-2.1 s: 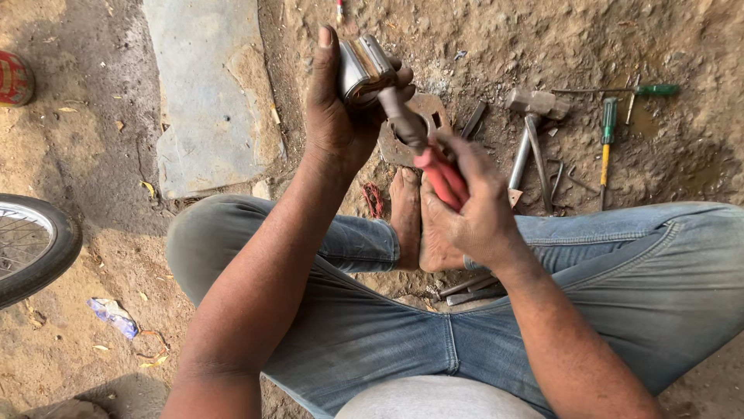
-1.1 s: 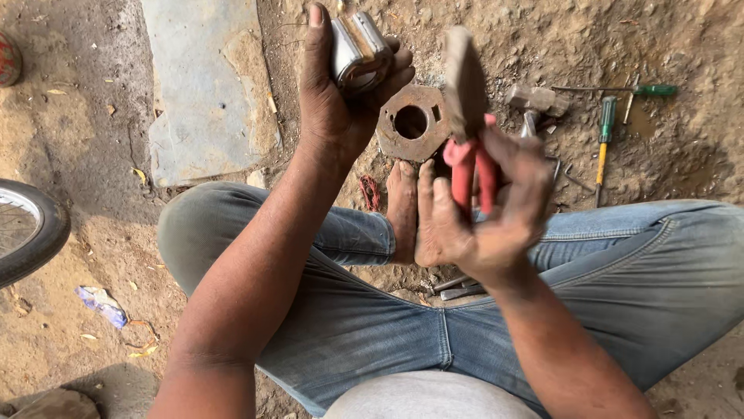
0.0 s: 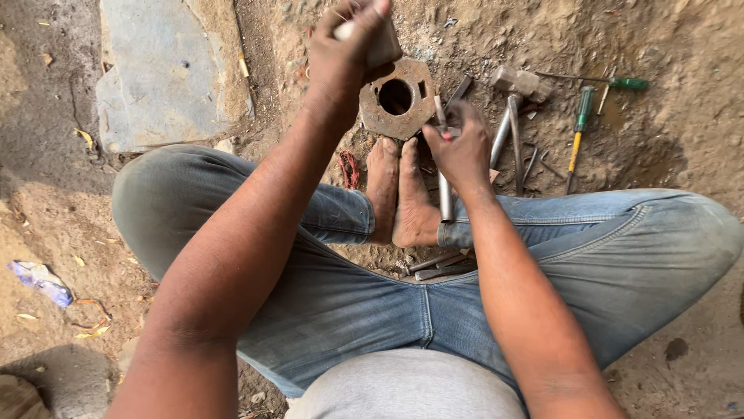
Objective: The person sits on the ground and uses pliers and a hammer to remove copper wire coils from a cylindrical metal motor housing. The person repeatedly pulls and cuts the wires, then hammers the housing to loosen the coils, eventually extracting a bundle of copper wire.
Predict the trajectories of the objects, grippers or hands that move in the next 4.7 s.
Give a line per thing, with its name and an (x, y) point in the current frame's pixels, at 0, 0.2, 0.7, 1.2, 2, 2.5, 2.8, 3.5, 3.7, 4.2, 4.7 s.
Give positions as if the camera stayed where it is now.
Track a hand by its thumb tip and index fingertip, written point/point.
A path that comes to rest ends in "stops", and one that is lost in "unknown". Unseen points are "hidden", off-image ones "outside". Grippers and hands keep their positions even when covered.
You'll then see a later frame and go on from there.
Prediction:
cylindrical metal motor housing: (377, 42) (413, 67) (463, 93) (477, 104) (431, 128) (407, 124) (396, 126) (387, 121) (388, 128) (418, 136) (420, 141)
red-handled pliers: (443, 123) (449, 124) (465, 126) (481, 127) stops
long steel punch rod: (516, 142) (516, 142) (516, 142) (516, 142) (516, 142) (516, 142) (514, 112) (546, 143) (564, 160) (599, 139) (575, 125)
copper wire coil: hidden hidden (474, 84) (485, 91) (417, 121) hidden hidden hidden hidden hidden hidden
left hand: (380, 7)/outside (440, 53)/(416, 7) (454, 76)/(460, 46) (442, 39)/(403, 36) (391, 146)/(387, 116) (394, 133)/(402, 105) (388, 137)/(399, 111) (387, 132)/(387, 105) (381, 132)/(373, 117) (423, 124)/(427, 90) (516, 72)/(483, 86)
right hand: (415, 125)/(449, 95) (417, 119)/(448, 67) (442, 119)/(464, 63) (454, 136)/(478, 64) (412, 148)/(432, 88) (393, 138)/(399, 84) (497, 117)/(520, 95) unknown

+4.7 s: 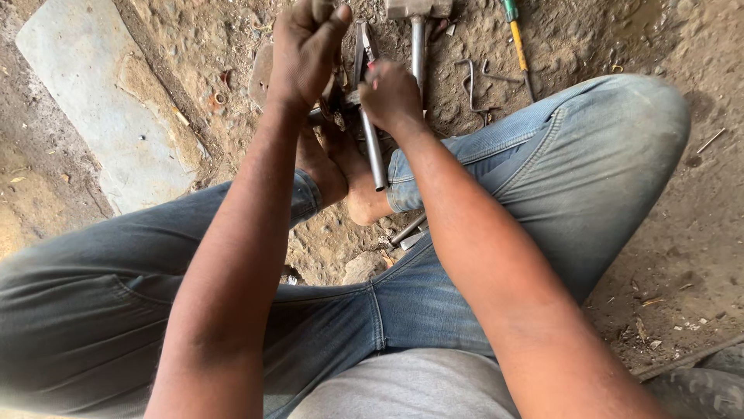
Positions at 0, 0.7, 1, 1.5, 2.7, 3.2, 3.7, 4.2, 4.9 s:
small steel-handled hammer: (371, 142) (374, 141) (375, 118) (420, 54) (450, 52) (464, 66) (398, 74) (390, 81) (466, 24)
long steel punch rod: (348, 18) (363, 18) (356, 14) (349, 26) (371, 24) (350, 13) (365, 47) (354, 57) (355, 77)
left hand: outside/(338, 19) (397, 27)/(375, 58) (393, 17)/(372, 48) (387, 30)/(363, 56) (382, 28)/(364, 57) (363, 9)/(344, 49) (384, 34)/(367, 65) (370, 45)/(359, 71) (411, 66)/(405, 71)
right hand: (355, 70)/(357, 77) (362, 119)/(386, 92) (362, 88)/(376, 81) outside/(397, 16) (411, 56)/(414, 67) (429, 45)/(427, 59) (387, 82)/(394, 94) (374, 102)/(389, 101) (430, 44)/(433, 64)

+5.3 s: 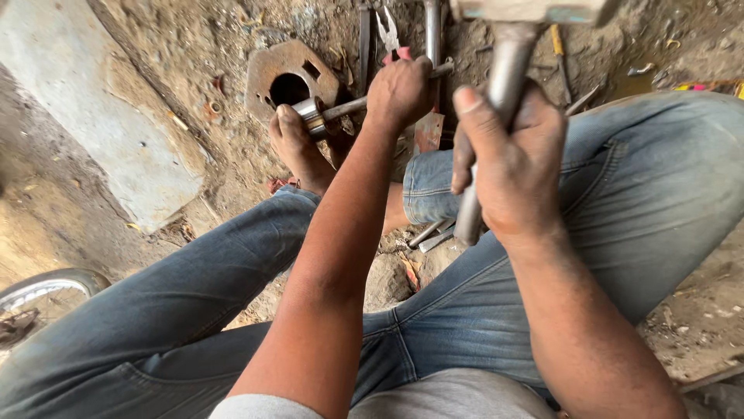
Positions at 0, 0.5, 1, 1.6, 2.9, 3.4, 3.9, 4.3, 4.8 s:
small steel-handled hammer: (508, 79) (536, 93) (536, 107) (523, 102) (501, 92) (432, 103) (491, 64) (483, 75) (503, 139)
long steel punch rod: (366, 101) (365, 45) (362, 52) (358, 63) (331, 51) (367, 74) (364, 72) (386, 84) (437, 21)
left hand: (434, 72)/(431, 75) (375, 41)/(385, 27) outside/(370, 30) (394, 48)/(366, 87) (368, 21)/(343, 73) (387, 69)/(393, 68) (430, 38)/(424, 42) (431, 64)/(434, 53) (437, 40)/(434, 37)
right hand: (466, 94)/(470, 117) (503, 102)/(503, 122) (515, 106)/(510, 126) (502, 107)/(500, 126) (469, 121)/(469, 123) (416, 145)/(424, 130) (454, 93)/(455, 87) (431, 107)/(449, 108) (429, 153)/(442, 156)

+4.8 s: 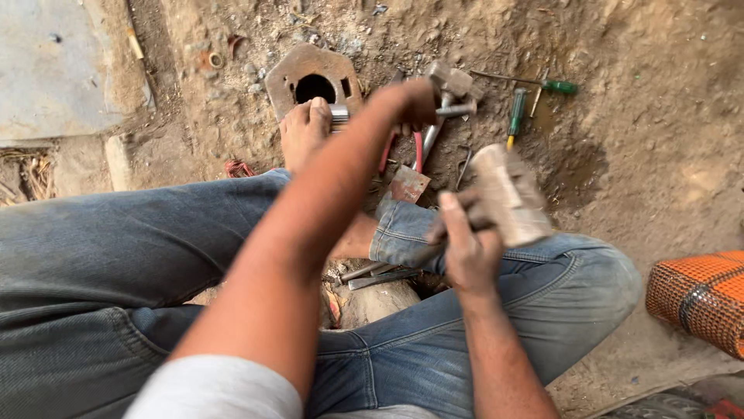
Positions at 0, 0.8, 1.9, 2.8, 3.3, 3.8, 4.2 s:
small steel-handled hammer: (488, 212) (382, 169) (413, 177) (395, 162) (385, 184) (378, 185) (378, 185)
long steel punch rod: (442, 113) (423, 87) (415, 101) (441, 95) (465, 127) (451, 133) (439, 139)
left hand: (437, 126)/(433, 122) (428, 102)/(440, 102) (419, 110)/(431, 112) (433, 108)/(437, 106) (479, 123)/(477, 102) (337, 109)/(334, 83) (365, 117)/(349, 78)
right hand: (444, 200)/(447, 206) (362, 170)/(366, 181) (377, 161)/(379, 171) (378, 151)/(380, 157) (421, 112)/(411, 113) (448, 140)/(445, 140) (511, 145)/(502, 149)

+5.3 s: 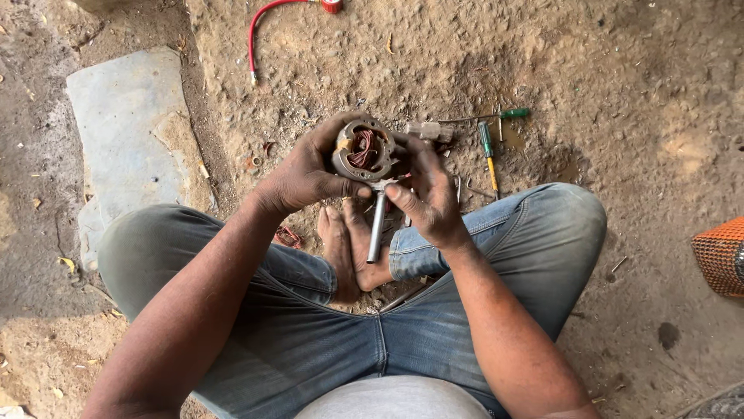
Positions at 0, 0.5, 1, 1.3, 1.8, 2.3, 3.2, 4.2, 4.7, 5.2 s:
cylindrical metal motor housing: (364, 150) (345, 95) (346, 93) (351, 109) (314, 86) (326, 98) (350, 127) (355, 145) (359, 149) (358, 175)
copper wire coil: (364, 150) (357, 130) (360, 128) (371, 149) (329, 117) (341, 136) (362, 158) hidden hidden hidden
left hand: (368, 194)/(372, 119) (333, 97)/(373, 113) (324, 90)/(375, 109) (353, 102)/(364, 102) (288, 61)/(319, 80) (296, 71)/(344, 91) (352, 103)/(348, 125) (365, 125)/(372, 156) (365, 125)/(372, 155) (380, 159)/(378, 161)
right hand: (390, 189)/(397, 136) (381, 173)/(388, 127) (377, 162)/(375, 139) (383, 159)/(375, 157) (348, 220)/(337, 221) (354, 176)/(347, 156) (371, 159)/(366, 160) (362, 171)/(371, 136) (370, 164)/(374, 135) (378, 174)/(374, 153)

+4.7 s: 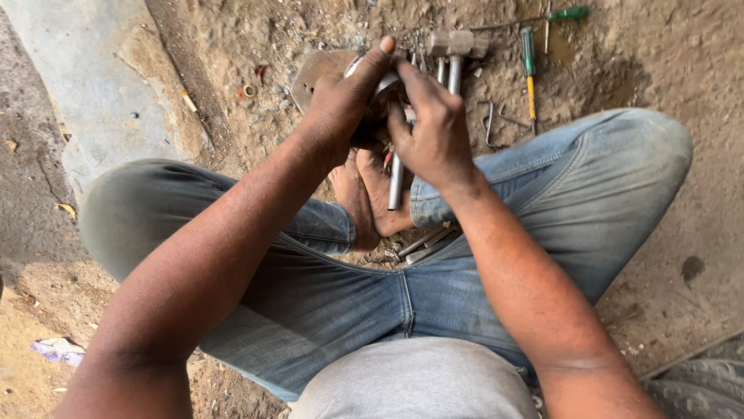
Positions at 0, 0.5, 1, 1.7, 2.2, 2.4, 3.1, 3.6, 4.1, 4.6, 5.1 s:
cylindrical metal motor housing: (378, 81) (379, 122) (391, 126) (377, 65) (398, 67) (394, 54) outside outside outside outside outside
red-handled pliers: (414, 67) (414, 67) (414, 67) (414, 67) (414, 67) (414, 67) (414, 67) (410, 74) (408, 80) (405, 84) (402, 76)
copper wire coil: hidden hidden hidden (385, 77) hidden hidden hidden (307, 81) stops
left hand: (385, 45)/(390, 83) (407, 95)/(399, 91) (403, 70)/(431, 101) (344, 20)/(389, 51) (370, 29)/(394, 48) (374, 12)/(403, 45) outside outside outside outside outside
right hand: (388, 96)/(394, 57) (402, 114)/(396, 85) (457, 67)/(458, 46) (362, 114)/(394, 75) (379, 95)/(397, 74) (381, 91)/(402, 72) (430, 76)/(438, 75) (411, 83)/(430, 76) (405, 86)/(430, 80) (414, 95)/(440, 78) (417, 74)/(438, 63)

